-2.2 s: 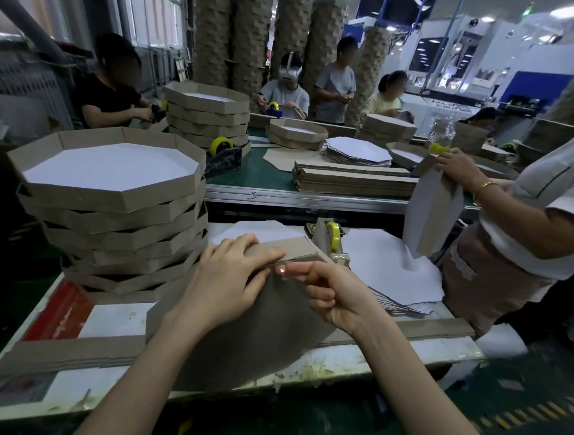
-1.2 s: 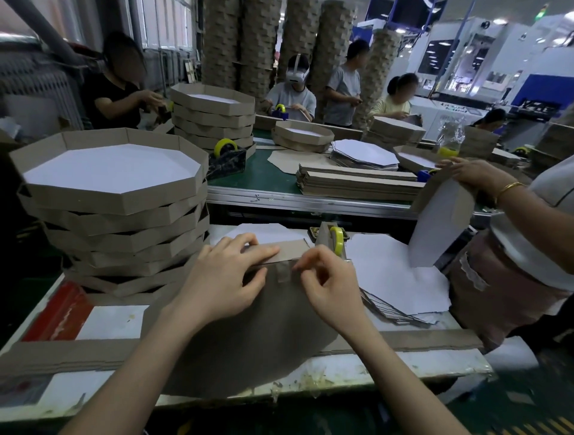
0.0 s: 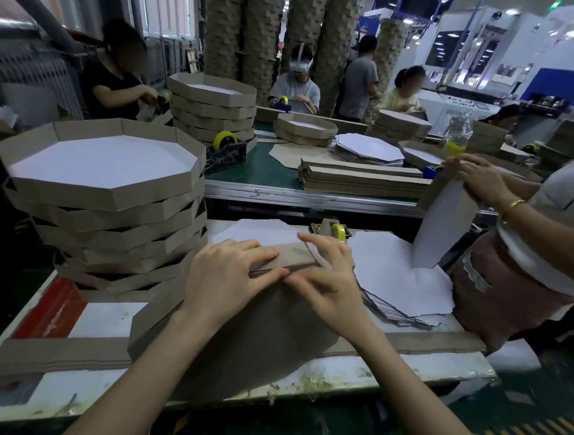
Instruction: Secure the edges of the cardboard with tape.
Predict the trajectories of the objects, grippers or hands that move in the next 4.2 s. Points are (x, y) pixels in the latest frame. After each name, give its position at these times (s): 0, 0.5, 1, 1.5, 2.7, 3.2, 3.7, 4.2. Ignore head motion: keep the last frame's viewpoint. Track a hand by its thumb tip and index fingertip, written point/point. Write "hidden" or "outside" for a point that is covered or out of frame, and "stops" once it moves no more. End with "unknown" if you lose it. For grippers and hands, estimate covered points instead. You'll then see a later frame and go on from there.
octagonal cardboard box: (247, 327) (254, 321) (266, 301) (271, 292) (262, 309) (260, 316) (255, 318) (263, 323)
piece of clear tape: hidden hidden hidden hidden (300, 214) (291, 240) (320, 229) (312, 254)
left hand: (289, 266)/(279, 251) (286, 278)/(283, 246) (279, 265)/(276, 233) (284, 257)/(281, 222) (295, 245)/(284, 247) (292, 231)/(286, 249) (293, 237)/(277, 226) (317, 287)/(306, 228)
right hand: (288, 275)/(287, 279) (349, 245)/(342, 246) (343, 261)/(353, 258) (341, 252)/(343, 265) (307, 218)/(303, 224) (298, 238)/(291, 243) (318, 224)/(325, 232) (305, 246)/(321, 259)

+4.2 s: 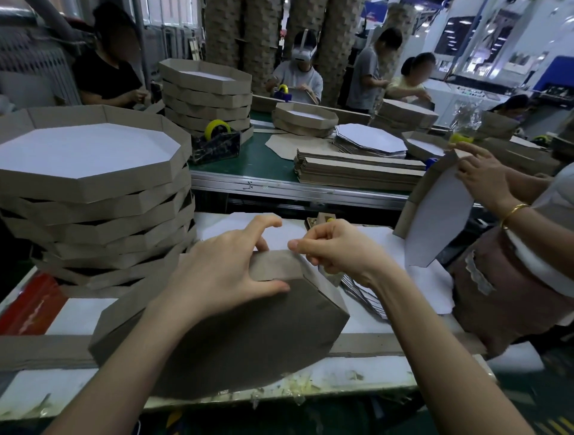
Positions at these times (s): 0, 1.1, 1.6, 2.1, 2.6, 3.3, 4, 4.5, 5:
octagonal cardboard box: (229, 329) (223, 322) (233, 321) (247, 304) (253, 288) (253, 287) (246, 300) (234, 320) (228, 326)
piece of clear tape: (291, 251) hidden hidden hidden (269, 235) hidden hidden hidden hidden
piece of clear tape: hidden hidden hidden hidden hidden (344, 264) (318, 259) (284, 206) (296, 251)
left hand: (292, 290)/(283, 222) (280, 277)/(268, 259) (292, 275)/(283, 252) (293, 258)/(289, 241) (292, 247)/(286, 230) (295, 251)/(290, 233) (293, 254)/(287, 238) (282, 268)/(268, 234) (271, 265)/(287, 242)
right hand: (284, 242)/(301, 257) (308, 242)/(308, 245) (294, 266)/(291, 272) (342, 260)/(347, 258) (335, 259)/(339, 261) (342, 273)/(343, 276) (320, 247)/(315, 251) (296, 205)/(286, 179) (294, 247)/(286, 227)

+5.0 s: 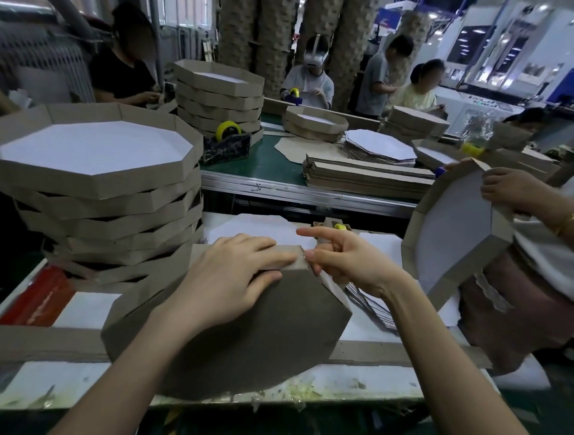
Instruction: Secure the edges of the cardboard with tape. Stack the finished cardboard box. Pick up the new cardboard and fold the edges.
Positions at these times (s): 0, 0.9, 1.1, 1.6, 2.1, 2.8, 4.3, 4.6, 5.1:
octagonal cardboard box: (235, 328) (234, 325) (230, 327) (221, 266) (166, 48) (82, 89) (82, 124) stops
octagonal cardboard sheet: (260, 230) (260, 230) (260, 230) (260, 230) (260, 230) (260, 230) (260, 230) (253, 252) (275, 220)
left hand: (280, 269)/(296, 247) (280, 271)/(283, 242) (285, 297)/(280, 230) (279, 241)/(281, 148) (95, 12)/(189, 78) outside (175, 141)/(178, 149) (171, 166)/(173, 172) (141, 201)/(141, 150)
right hand: (303, 252)/(295, 231) (308, 249)/(306, 272) (291, 243)/(291, 278) (286, 257)/(304, 185) (250, 123)/(280, 78) (196, 112)/(201, 95) (221, 278)/(242, 265) (247, 300)/(245, 276) (303, 209)/(297, 210)

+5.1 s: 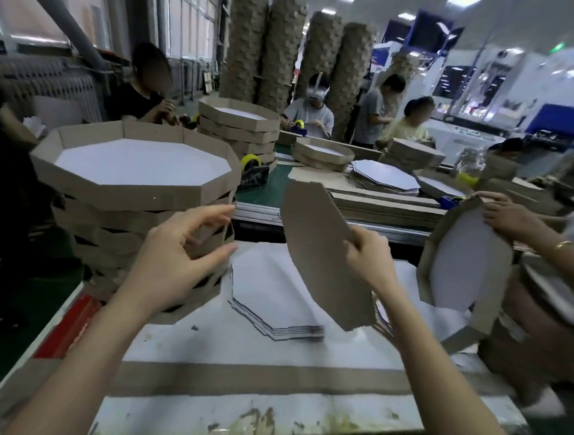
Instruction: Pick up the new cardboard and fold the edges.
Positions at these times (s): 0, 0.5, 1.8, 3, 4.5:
octagonal cardboard sheet: (325, 256) (231, 389) (240, 380) (269, 357) (276, 326)
long creased cardboard strip: (260, 378) (260, 378) (287, 366) (315, 284) (319, 283)
left hand: (238, 246)/(238, 202) (207, 376)/(230, 356) (220, 356)/(234, 353) (278, 311)/(276, 240) (275, 312)/(247, 223)
right hand: (350, 245)/(344, 246) (250, 356)/(246, 364) (254, 374)/(255, 354) (393, 287)/(401, 303) (300, 266)/(313, 283)

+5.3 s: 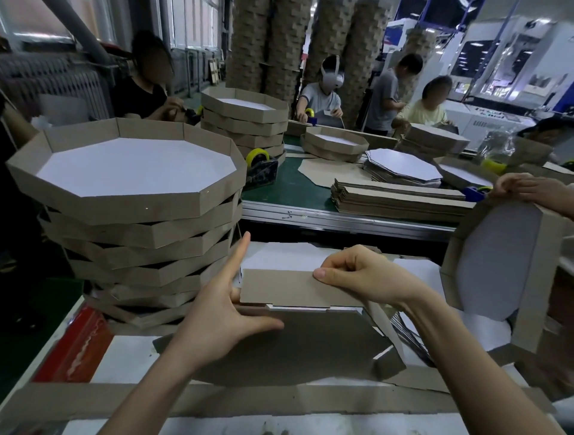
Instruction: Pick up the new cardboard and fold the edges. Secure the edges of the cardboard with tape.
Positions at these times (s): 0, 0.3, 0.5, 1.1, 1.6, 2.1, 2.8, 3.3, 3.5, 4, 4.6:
octagonal cardboard sheet: (283, 345) (282, 343) (282, 342) (289, 339) (311, 335) (338, 320) (346, 320) (345, 322) (332, 319) (288, 331) (277, 351)
long creased cardboard strip: (336, 291) (335, 294) (333, 292) (342, 294) (362, 293) (383, 280) (393, 282) (389, 281) (374, 274) (320, 274) (333, 285)
piece of clear tape: hidden hidden hidden hidden hidden hidden hidden (387, 296) (363, 251) (301, 236) (303, 301)
left hand: (286, 331)/(251, 228) (286, 328)/(273, 245) (285, 326)/(273, 246) (294, 306)/(294, 259) (322, 305)/(330, 288) (343, 290)/(351, 274) (359, 286)/(361, 274) (353, 289)/(356, 278) (335, 283)/(339, 269) (290, 284)/(292, 263) (283, 296)/(313, 276)
right hand: (313, 272)/(325, 289) (308, 274)/(317, 293) (306, 272)/(319, 291) (307, 268)/(311, 286) (386, 267)/(384, 273) (385, 298)/(398, 297) (394, 307)/(396, 313) (382, 310)/(386, 312) (354, 265)/(361, 240) (315, 250)/(300, 248) (326, 313)/(307, 302)

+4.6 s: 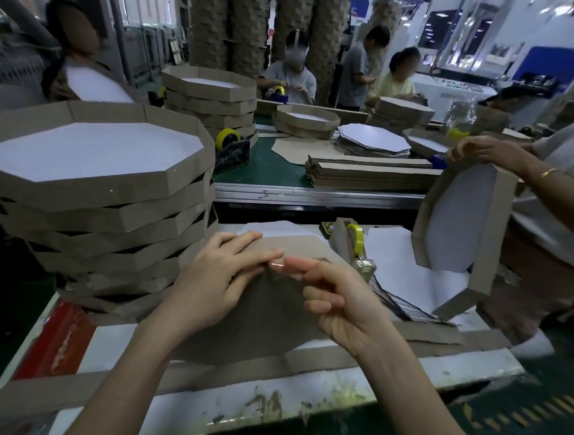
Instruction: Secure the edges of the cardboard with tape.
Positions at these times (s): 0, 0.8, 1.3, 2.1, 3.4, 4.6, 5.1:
octagonal cardboard sheet: (256, 314) (269, 310) (265, 307) (296, 295) (273, 309) (319, 284) (319, 285)
long creased cardboard strip: (305, 248) (304, 248) (296, 247) (321, 241) (291, 262) (344, 234) (347, 234)
left hand: (258, 264)/(285, 241) (283, 253)/(288, 252) (279, 267)/(272, 246) (305, 273)/(285, 223) (269, 274)/(274, 247) (327, 241)/(333, 233) (329, 242)/(335, 232)
right hand: (300, 275)/(280, 265) (319, 236)/(309, 222) (311, 242)/(299, 234) (324, 230)/(327, 248) (276, 246)/(278, 256) unknown

